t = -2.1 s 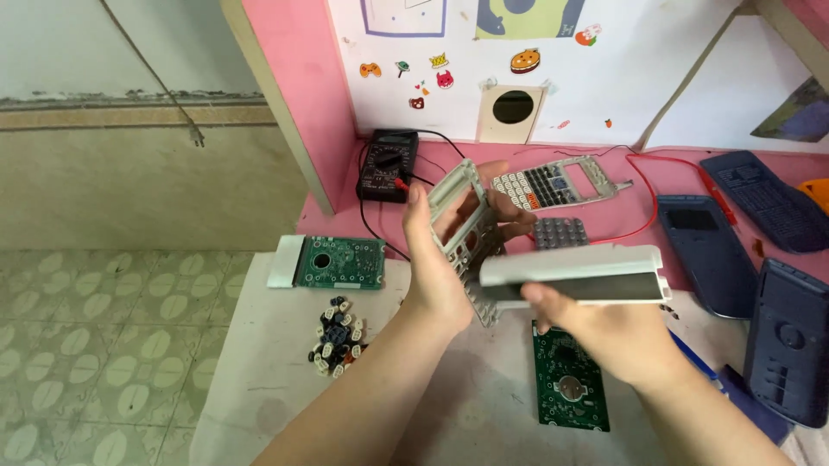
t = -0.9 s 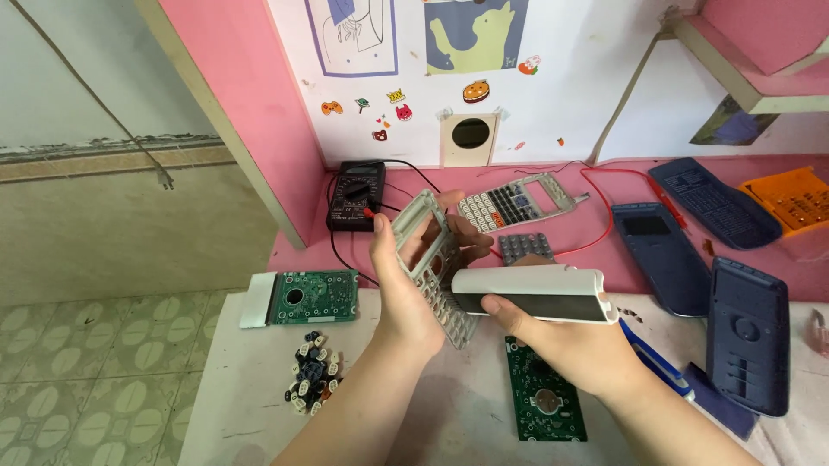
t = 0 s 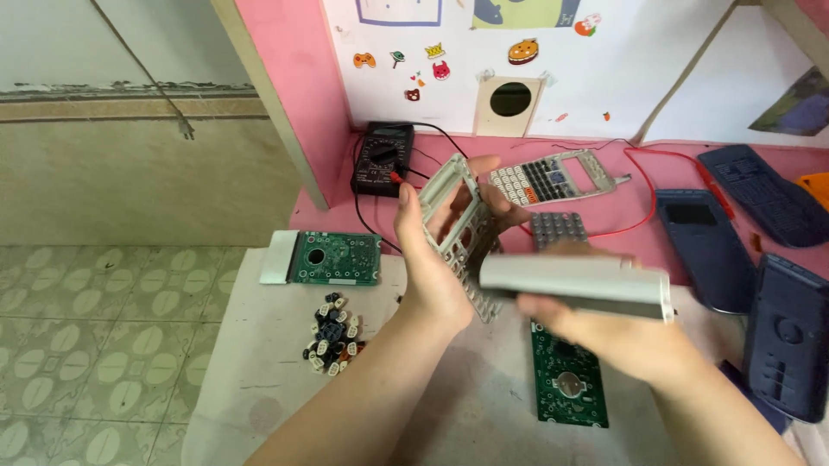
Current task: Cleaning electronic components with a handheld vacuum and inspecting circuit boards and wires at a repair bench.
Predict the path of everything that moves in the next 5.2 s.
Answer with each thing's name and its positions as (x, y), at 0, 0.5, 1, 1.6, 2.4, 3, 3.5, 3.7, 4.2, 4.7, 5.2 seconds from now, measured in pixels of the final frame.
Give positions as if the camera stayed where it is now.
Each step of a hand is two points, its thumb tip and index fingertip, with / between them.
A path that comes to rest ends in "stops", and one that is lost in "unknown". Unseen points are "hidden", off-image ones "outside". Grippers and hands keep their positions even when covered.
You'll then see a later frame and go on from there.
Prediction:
white handheld vacuum: (575, 286) (586, 279) (586, 310) (596, 303) outside outside outside stops
grey calculator front shell with empty key holes: (461, 237) (463, 239) (476, 244) (483, 245) (496, 259) (509, 276) (538, 270) (552, 343) (472, 436) (286, 257) (312, 255)
left hand: (404, 186)/(494, 165) (402, 195)/(499, 164) (427, 190)/(527, 190) (447, 190)/(531, 195) (451, 185)/(547, 186) (494, 203)/(558, 190) (609, 262)/(567, 181) (608, 350)/(551, 226) (468, 413)/(471, 329) (226, 272)/(203, 236) (266, 290)/(268, 260)
right hand: (528, 296)/(528, 270) (538, 292)/(531, 260) (531, 316)/(540, 283) (538, 305)/(544, 275) (823, 330)/outside outside (759, 399)/(769, 346) (558, 448)/(570, 376) (587, 440)/(590, 391) (581, 441)/(585, 391) (576, 441)/(578, 392)

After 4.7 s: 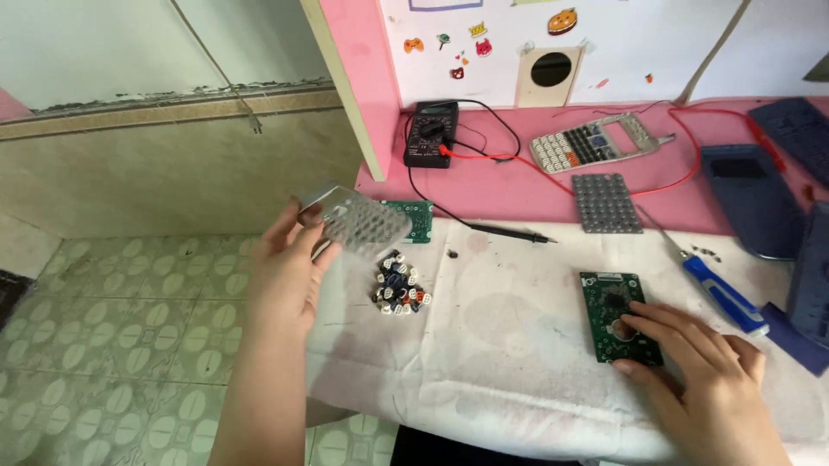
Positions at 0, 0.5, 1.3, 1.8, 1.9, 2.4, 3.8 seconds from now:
grey calculator front shell with empty key holes: (355, 220) (377, 217) (373, 216) (365, 218) stops
black multimeter probe: (510, 233) (510, 233) (510, 233) (510, 233) (514, 232) (532, 204) (542, 212)
left hand: (319, 221)/(296, 197) (350, 235)/(348, 213) (347, 231)/(318, 216) (483, 240)/(498, 220) (495, 239)/(508, 227) (522, 209)/(532, 209) (505, 242)/(535, 218)
right hand: (624, 363)/(627, 320) (619, 364)/(620, 321) (623, 362)/(626, 318) (621, 364)/(622, 322) (621, 362)/(621, 321) (614, 359)/(619, 317) (643, 114)/(644, 116)

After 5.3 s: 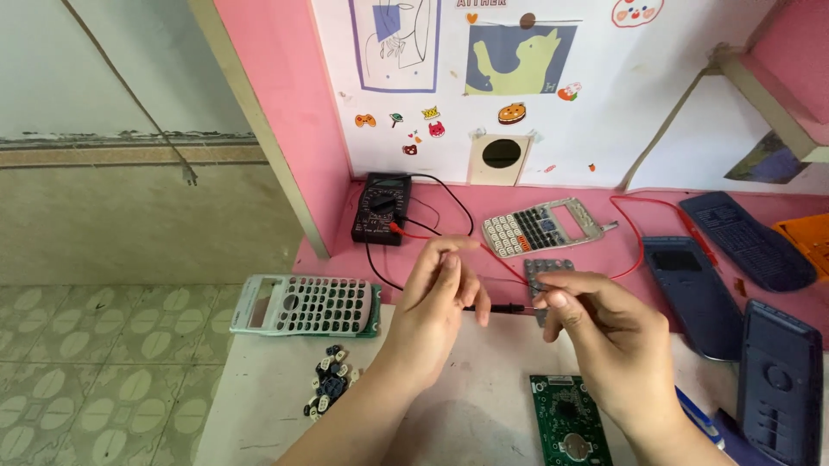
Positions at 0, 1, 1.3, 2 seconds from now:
thin red and black wires: (499, 278) (459, 286) (432, 269) (478, 292)
left hand: (453, 259)/(473, 246) (429, 247)/(435, 300) (402, 229)/(413, 278) (469, 266)/(505, 285)
right hand: (557, 295)/(546, 279) (507, 326)/(509, 297) (505, 331)/(504, 301) (504, 315)/(476, 326)

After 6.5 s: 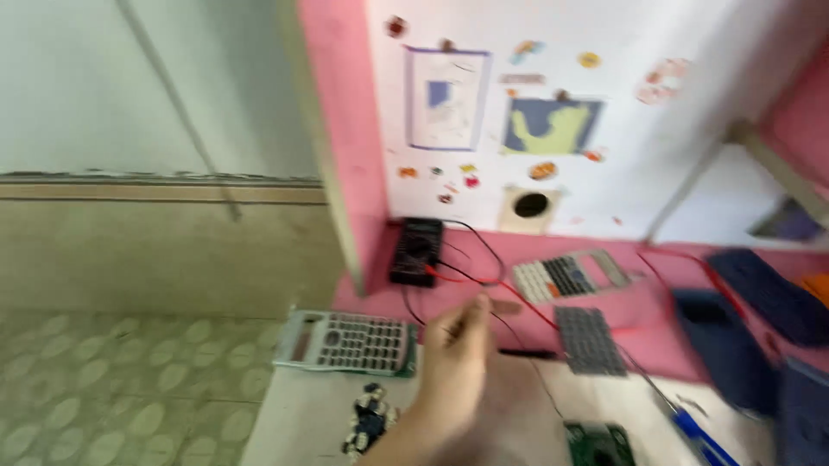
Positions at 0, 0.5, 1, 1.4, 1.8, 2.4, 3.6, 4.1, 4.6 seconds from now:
thin red and black wires: (499, 318) (502, 314) (497, 319) (499, 319) (506, 325) (513, 334) (530, 320) (541, 330) (536, 318)
left hand: (482, 297)/(517, 306) (488, 296)/(510, 331) (482, 299)/(487, 350) (484, 299)/(476, 352) (487, 302)/(510, 335) (498, 308)/(534, 328) (503, 315)/(520, 330) (524, 342)/(531, 345) (521, 323)/(533, 348)

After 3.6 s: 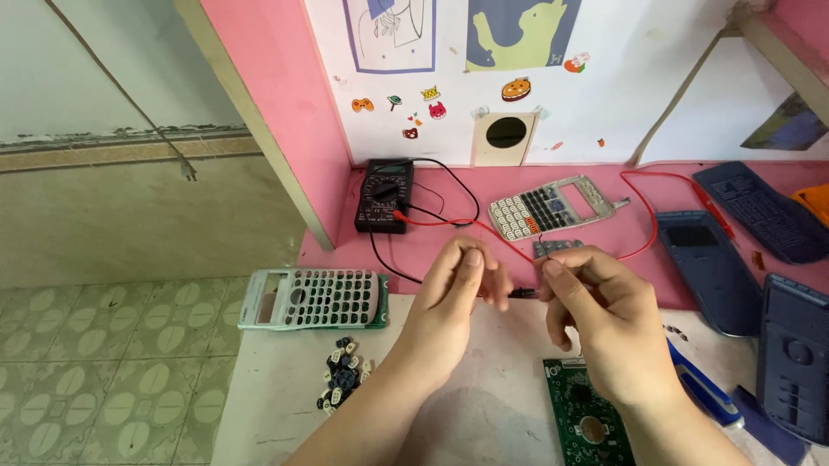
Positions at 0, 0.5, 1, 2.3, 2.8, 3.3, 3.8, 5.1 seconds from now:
thin red and black wires: (508, 259) (520, 269) (514, 257) (519, 277) (528, 284) (531, 281) (520, 278) (531, 278)
left hand: (476, 256)/(496, 271) (501, 283)/(509, 286) (496, 264)/(511, 289) (515, 275)/(514, 286) (525, 287)/(520, 296) (525, 287)/(517, 297) (514, 280)/(505, 294) (525, 281)/(531, 287)
right hand: (552, 267)/(546, 284) (548, 273)/(536, 256) (543, 277)/(529, 263) (532, 296)/(525, 281) (534, 288)/(530, 289) (539, 286)/(536, 275) (536, 287)/(524, 273) (542, 285)/(541, 287)

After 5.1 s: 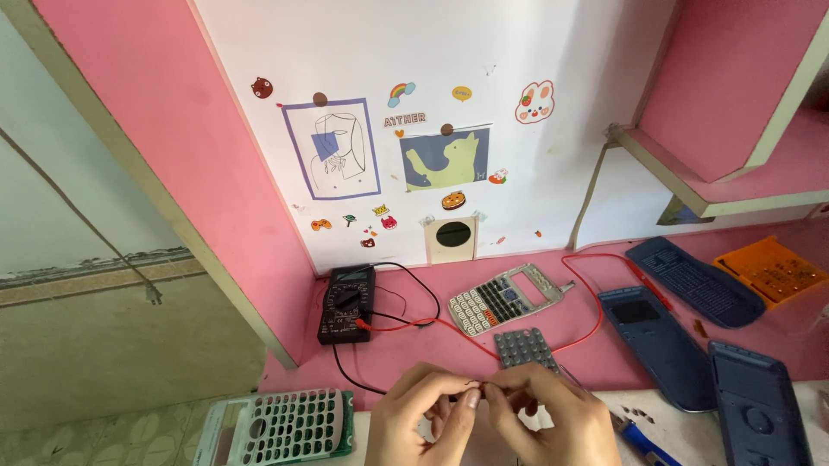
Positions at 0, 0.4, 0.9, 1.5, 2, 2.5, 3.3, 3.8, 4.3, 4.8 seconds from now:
thin red and black wires: (481, 384) (481, 385) (476, 386) (476, 390) (477, 389) (474, 385) (473, 397) (472, 393) (472, 403) (477, 388)
left hand: (472, 390)/(480, 395) (469, 390)/(467, 398) (469, 396)/(473, 395) (470, 402)/(473, 402) (474, 408)/(469, 419) (465, 399)/(462, 378) (455, 395)/(457, 402) (452, 394)/(462, 393) (464, 402)/(462, 440) (470, 405)/(459, 389)
right hand: (494, 389)/(493, 390) (493, 394)/(486, 388) (486, 392)/(479, 390) (488, 392)/(482, 392) (494, 388)/(494, 392) (490, 384)/(486, 396) (483, 400)/(480, 401) (488, 395)/(482, 401) (495, 397)/(488, 396) (492, 384)/(486, 387)

